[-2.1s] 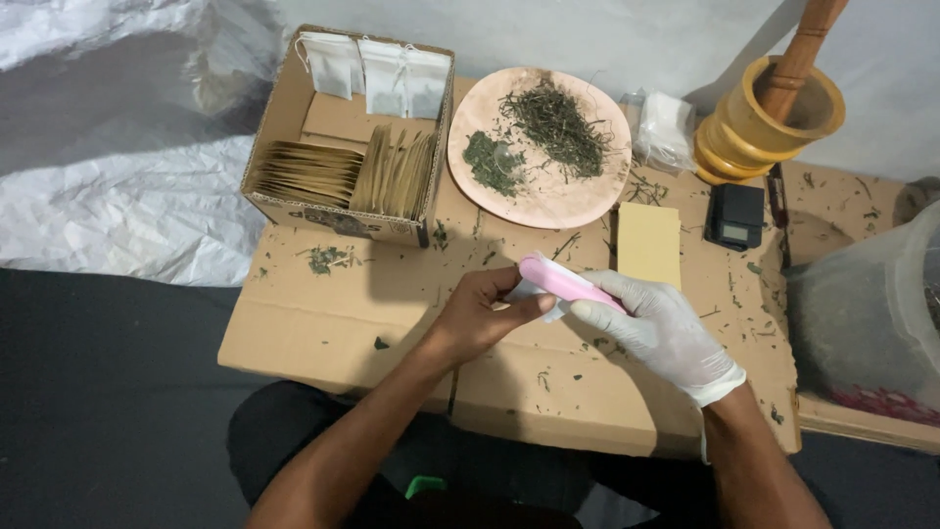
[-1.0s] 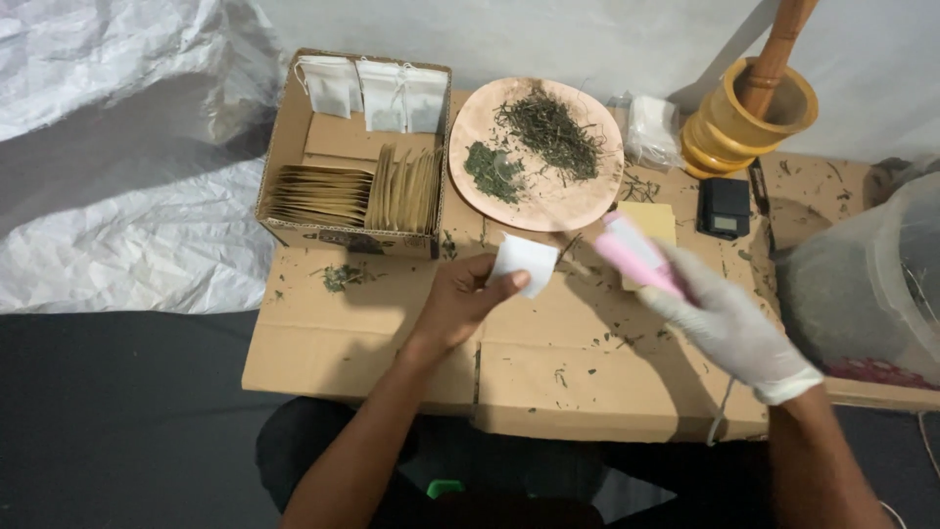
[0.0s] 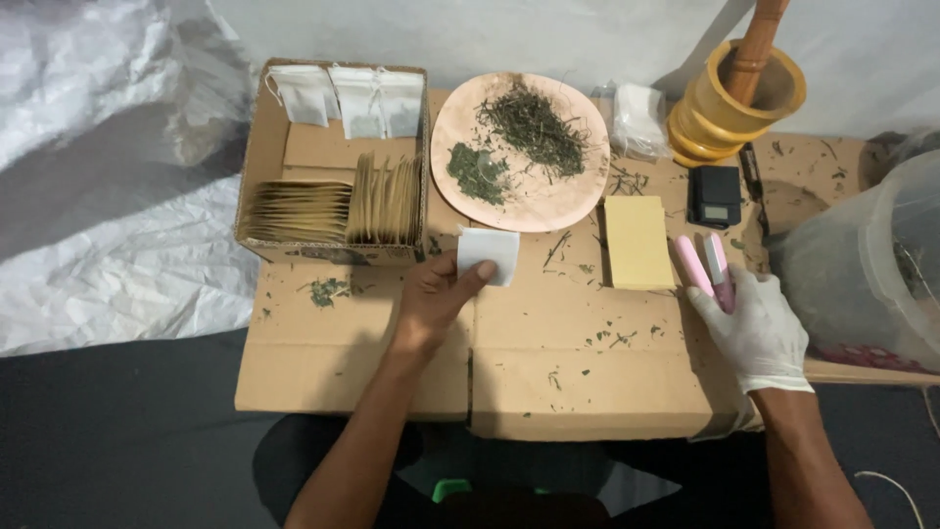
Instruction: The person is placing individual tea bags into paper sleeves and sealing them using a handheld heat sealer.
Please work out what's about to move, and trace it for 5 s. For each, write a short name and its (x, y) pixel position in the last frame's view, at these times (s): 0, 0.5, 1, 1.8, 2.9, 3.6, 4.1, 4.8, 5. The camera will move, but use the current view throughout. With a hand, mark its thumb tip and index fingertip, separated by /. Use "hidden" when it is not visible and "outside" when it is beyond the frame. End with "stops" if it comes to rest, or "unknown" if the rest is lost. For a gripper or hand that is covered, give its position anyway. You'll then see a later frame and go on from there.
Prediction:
white tea bag: (488, 257) (485, 255) (487, 253) (488, 257) (493, 260) (523, 284) (532, 297) (527, 298) (523, 295)
tan paper sleeve: (639, 241) (639, 241) (639, 241) (652, 241) (661, 251) (600, 276) (545, 309) (536, 318) (534, 323)
left hand: (487, 273)/(490, 257) (485, 270)/(489, 257) (488, 270)/(491, 260) (495, 268)/(494, 264) (494, 278)/(493, 258) (530, 303)/(528, 279) (526, 312)/(530, 292) (530, 311)/(530, 298) (526, 312)/(528, 302)
right hand: (695, 296)/(728, 278) (687, 298)/(729, 303) (652, 307)/(658, 228) (673, 298)/(657, 250) (685, 278)/(668, 252) (626, 265)/(636, 284) (559, 297)/(562, 293) (554, 298)/(534, 257) (548, 315)/(527, 298)

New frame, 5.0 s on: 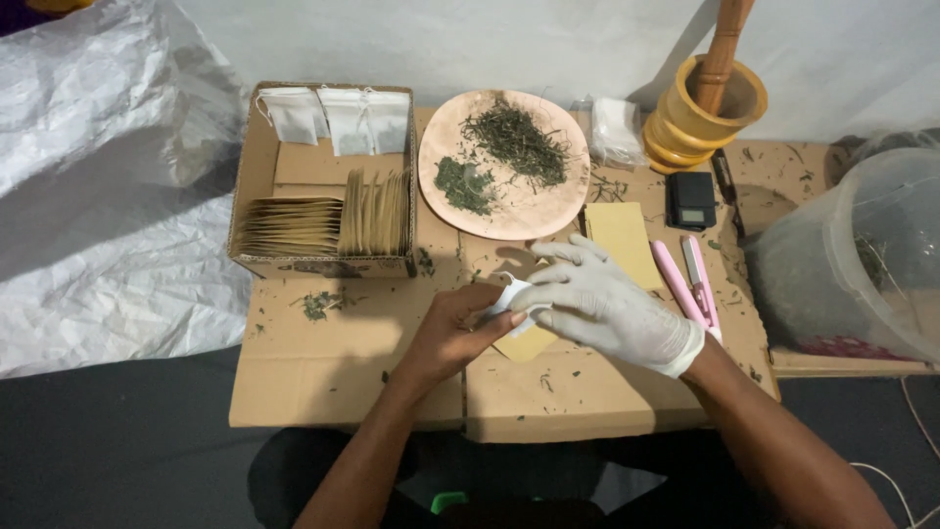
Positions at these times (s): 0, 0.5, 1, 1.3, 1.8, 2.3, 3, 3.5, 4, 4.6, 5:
white tea bag: (514, 301) (521, 310) (514, 312) (510, 314) (538, 292) (557, 308) (580, 328) (560, 356) (551, 359) (557, 343) (561, 334)
tan paper sleeve: (527, 326) (527, 332) (523, 331) (519, 333) (507, 308) (511, 305) (530, 292) (523, 315) (519, 328) (523, 314) (528, 298)
left hand: (517, 318)/(519, 308) (518, 324)/(520, 316) (517, 318)/(518, 309) (518, 318)/(519, 309) (496, 292)/(499, 295) (466, 268)/(480, 289) (506, 307)/(497, 297) (523, 312)/(513, 309) (517, 316)/(508, 318) (520, 318)/(515, 324) (556, 353)/(535, 260)
right hand: (539, 320)/(518, 304) (523, 324)/(504, 266) (539, 312)/(537, 301) (533, 310)/(533, 298) (559, 282)/(546, 263) (558, 292)/(555, 260) (571, 302)/(588, 311) (529, 340)/(552, 337) (527, 332)/(555, 351) (535, 326)/(551, 310) (557, 307)/(542, 300)

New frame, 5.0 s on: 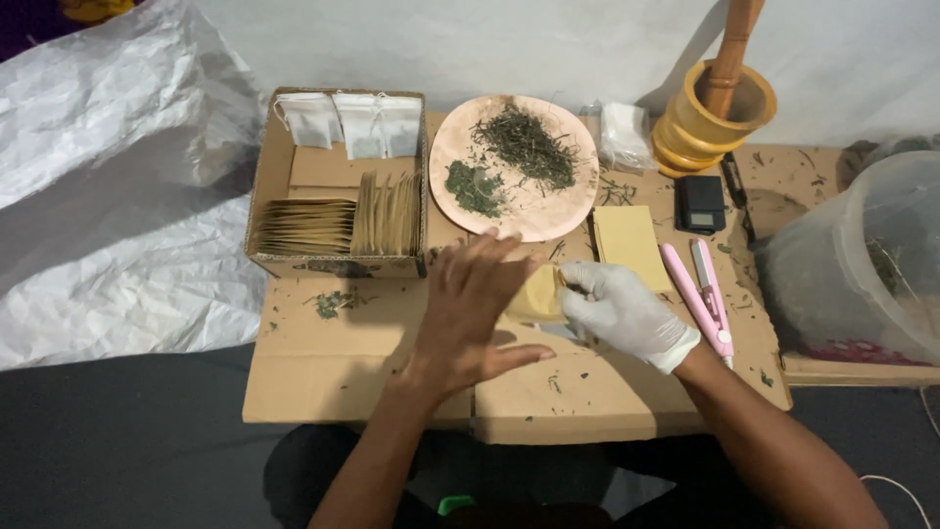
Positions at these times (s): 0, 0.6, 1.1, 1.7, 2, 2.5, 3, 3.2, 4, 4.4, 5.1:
white tea bag: (567, 331) hidden hidden (563, 293) (605, 272) (595, 281) (586, 269) (579, 268) (567, 268) (559, 272) (550, 285)
tan paper sleeve: (535, 295) (538, 321) (543, 334) (546, 324) (537, 307) (536, 306) (540, 304) (539, 303) (534, 297) (528, 293) (519, 292)
left hand: (562, 348)/(541, 255) (561, 357)/(562, 277) (559, 363)/(564, 287) (561, 353)/(559, 286) (552, 337)/(539, 265) (554, 340)/(536, 265) (560, 343)/(529, 260) (562, 343)/(529, 259) (563, 329)/(520, 249) (554, 316)/(515, 245) (543, 311)/(518, 256)
right hand: (563, 304)/(549, 298) (559, 333)/(556, 330) (553, 344)/(547, 328) (557, 330)/(549, 294) (590, 297)/(588, 265) (602, 273)/(592, 252) (596, 267)/(586, 249) (586, 266)/(577, 252) (578, 275)/(578, 208) (569, 278)/(572, 274) (568, 296)/(545, 286)

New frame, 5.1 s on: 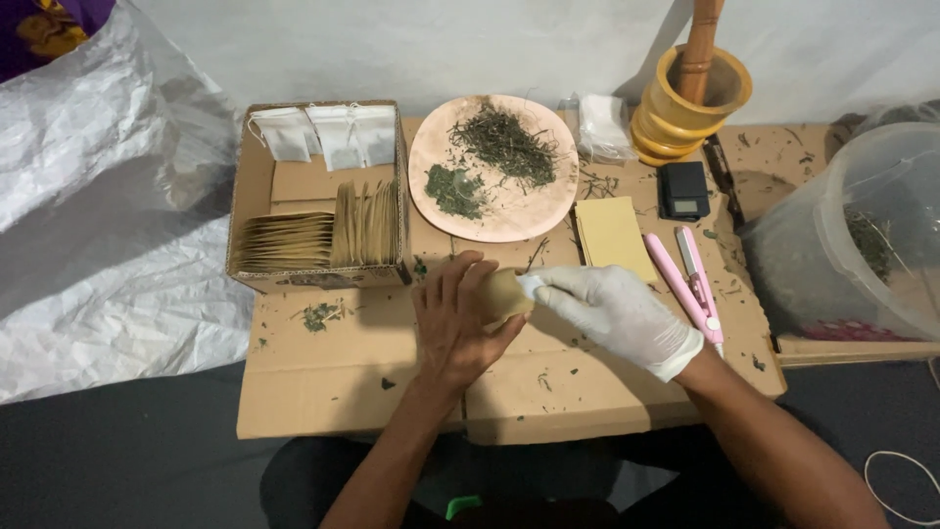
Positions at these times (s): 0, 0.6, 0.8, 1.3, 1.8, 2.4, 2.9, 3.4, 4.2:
tan paper sleeve: (501, 295) (494, 296) (497, 297) (515, 313) (506, 346) (513, 343) (516, 346) (516, 342) (500, 333)
left hand: (528, 312)/(496, 260) (518, 304)/(495, 265) (521, 309)/(498, 269) (520, 363)/(518, 299) (533, 386)/(533, 326) (543, 382)/(542, 312) (538, 380)/(540, 312) (537, 368)/(536, 310) (531, 351)/(531, 300)
right hand: (547, 297)/(525, 288) (529, 309)/(509, 297) (516, 327)/(511, 315) (545, 325)/(545, 328) (533, 353)/(533, 358) (547, 362)/(550, 361) (552, 359)/(568, 365) (548, 334)/(537, 335) (528, 358)/(526, 345)

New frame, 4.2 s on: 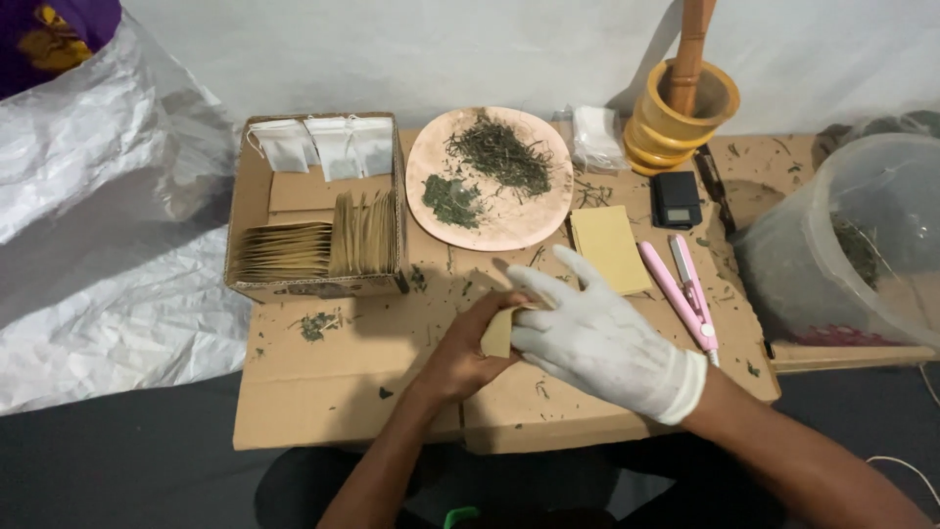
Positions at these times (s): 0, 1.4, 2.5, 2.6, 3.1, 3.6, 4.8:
tan paper sleeve: (499, 332) (514, 328) (515, 341) (518, 334) (517, 340) (517, 334) (522, 314)
left hand: (530, 350)/(529, 299) (523, 360)/(537, 325) (508, 304)/(510, 290) (504, 305)/(509, 307) (508, 318)/(509, 323) (513, 311)/(508, 332) (507, 312)/(507, 319)
right hand: (527, 356)/(524, 343) (528, 341)/(527, 317) (535, 312)/(538, 319) (537, 310)/(542, 314) (532, 323)/(539, 317) (525, 313)/(547, 326) (666, 306)/(708, 276)

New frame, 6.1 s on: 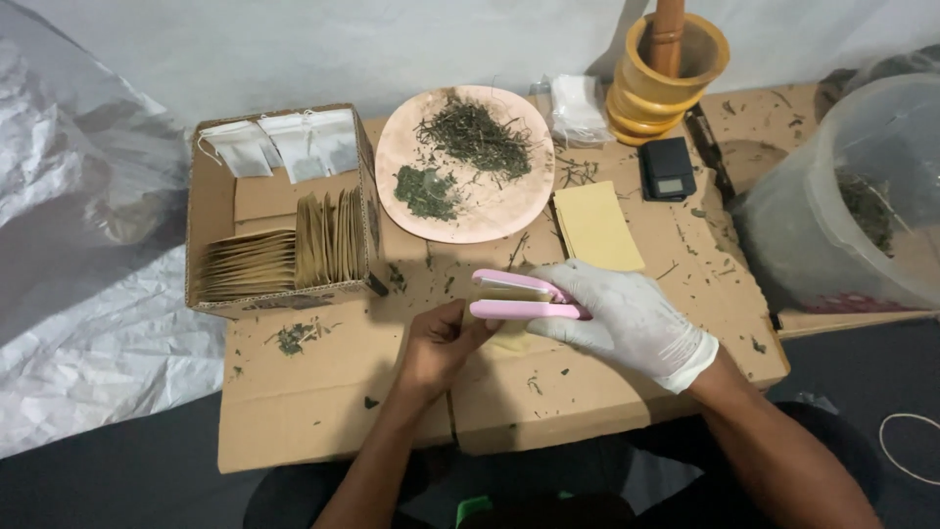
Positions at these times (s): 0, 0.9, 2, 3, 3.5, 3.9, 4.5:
pink handheld heat sealer: (543, 298) (532, 296) (514, 311) (513, 306) (498, 311) (495, 311) (505, 320)
tan paper sleeve: (507, 313) (503, 324) (485, 341) (483, 347) (488, 348) (493, 344) hidden
left hand: (501, 321)/(483, 341) (491, 324)/(489, 324) (486, 332)/(472, 302) (483, 325)/(470, 298) (482, 327)/(470, 295) (488, 336)/(480, 304) (494, 342)/(491, 310)
right hand: (538, 329)/(530, 279) (533, 318)/(524, 279) (524, 328)/(509, 296) (539, 323)/(504, 276) (535, 329)/(491, 306) (539, 335)/(464, 304) (538, 341)/(469, 324)

